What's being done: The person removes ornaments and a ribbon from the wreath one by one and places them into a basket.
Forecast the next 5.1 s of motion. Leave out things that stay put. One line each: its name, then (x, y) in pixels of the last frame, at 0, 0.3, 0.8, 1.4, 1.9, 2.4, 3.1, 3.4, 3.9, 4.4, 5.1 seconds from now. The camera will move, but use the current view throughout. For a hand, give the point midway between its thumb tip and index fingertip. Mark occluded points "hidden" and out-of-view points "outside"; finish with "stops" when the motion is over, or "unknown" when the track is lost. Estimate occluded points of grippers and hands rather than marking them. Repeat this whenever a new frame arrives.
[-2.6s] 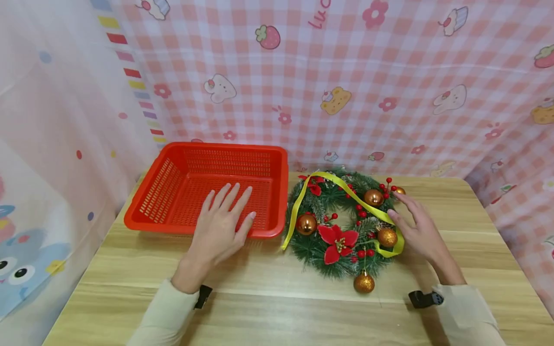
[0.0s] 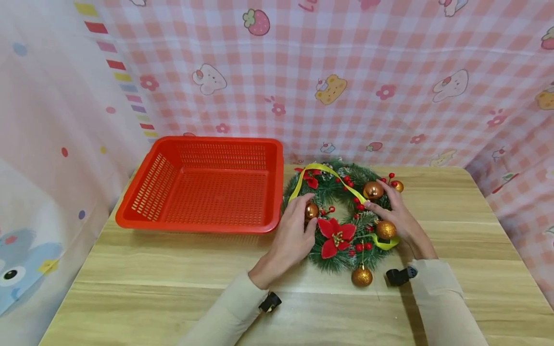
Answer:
shiny copper ball ornament: (310, 210) (315, 207) (320, 203) (325, 200) (325, 193) (303, 182) (253, 176) (236, 176) (232, 186) (236, 189) (243, 193)
glittery gold ball ornament: (362, 276) (362, 276) (362, 276) (362, 276) (362, 276) (362, 276) (362, 276) (362, 276) (362, 276) (362, 276) (348, 280)
left hand: (313, 204) (318, 200) (322, 197) (328, 195) (326, 190) (304, 180) (255, 173) (239, 173) (234, 174) (265, 184) (287, 197)

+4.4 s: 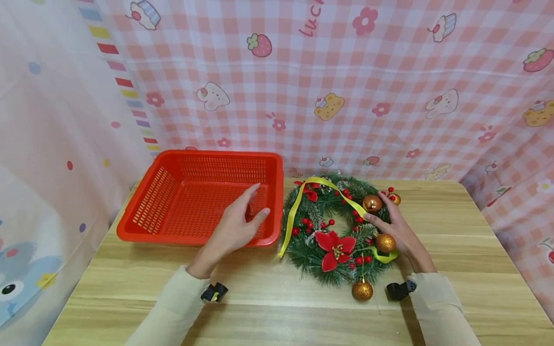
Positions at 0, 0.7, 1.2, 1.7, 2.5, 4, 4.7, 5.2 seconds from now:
glittery gold ball ornament: (362, 290) (349, 292) (332, 296) (332, 296) (324, 294) (296, 269) (283, 246) (284, 245)
glittery gold ball ornament: (385, 242) (379, 249) (367, 257) (366, 258) (362, 260) (341, 255) (323, 245) (325, 243)
left hand: (265, 196) (288, 209) stops
right hand: (368, 201) (373, 208) (371, 213) (359, 179) (355, 190) (363, 202) (366, 203) (368, 205)

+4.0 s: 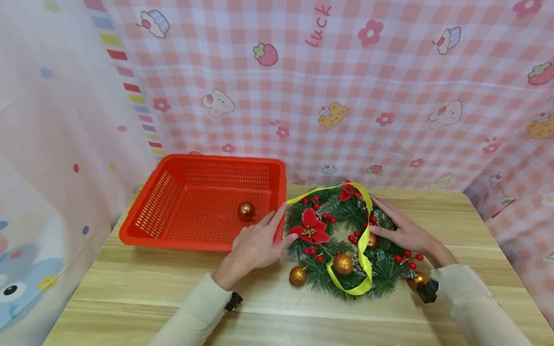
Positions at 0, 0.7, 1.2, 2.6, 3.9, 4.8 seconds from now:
glittery gold ball ornament: (298, 276) (285, 252) (286, 252) (291, 253) (295, 252) (298, 252)
glittery gold ball ornament: (343, 263) (325, 252) (327, 250) (334, 251) stops
left hand: (290, 216) (290, 217) (290, 217) (289, 216) (303, 238) (300, 240)

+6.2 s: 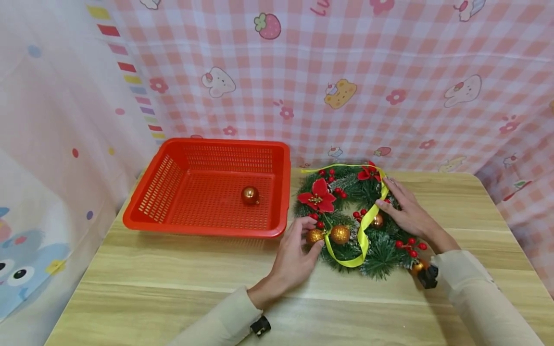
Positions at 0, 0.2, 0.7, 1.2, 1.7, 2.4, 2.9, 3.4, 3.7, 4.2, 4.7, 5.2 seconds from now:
glittery gold ball ornament: (315, 236) (316, 236) (317, 230) (307, 222) (293, 210) (269, 194) (259, 191) (254, 197) (254, 200) (253, 205) (253, 210) (253, 210)
left hand: (316, 229) (317, 228) (318, 223) (309, 215) (295, 204) (272, 187) (263, 184) (259, 183) (267, 185) (289, 195) (316, 211) (293, 201)

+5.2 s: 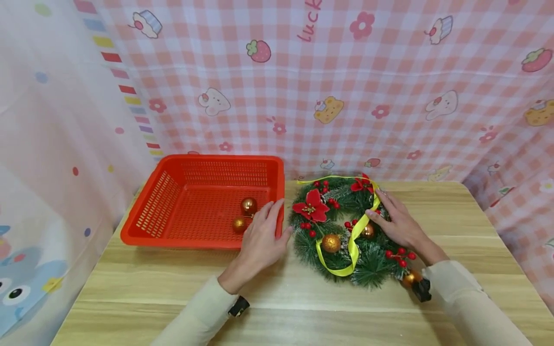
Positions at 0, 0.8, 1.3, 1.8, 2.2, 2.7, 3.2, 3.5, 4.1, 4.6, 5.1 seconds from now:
glittery gold ball ornament: (331, 243) (318, 239) (318, 238) (319, 239) (319, 238) (321, 230) (333, 220) (339, 220) (329, 210) (330, 209) (324, 210)
left hand: (287, 211) (290, 212) (289, 213) (295, 210) (322, 230) (325, 225) (337, 215) (342, 216) (332, 206) (332, 205) (327, 204)

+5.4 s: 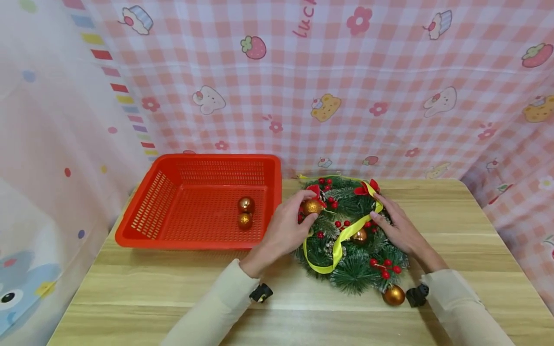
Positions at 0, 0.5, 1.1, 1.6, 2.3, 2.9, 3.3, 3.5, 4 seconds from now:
glittery gold ball ornament: (312, 208) (294, 205) (274, 203) (264, 203) (252, 207) hidden hidden hidden hidden
left hand: (314, 204) (297, 202) (278, 200) (267, 199) (256, 203) (273, 208) (284, 213) stops

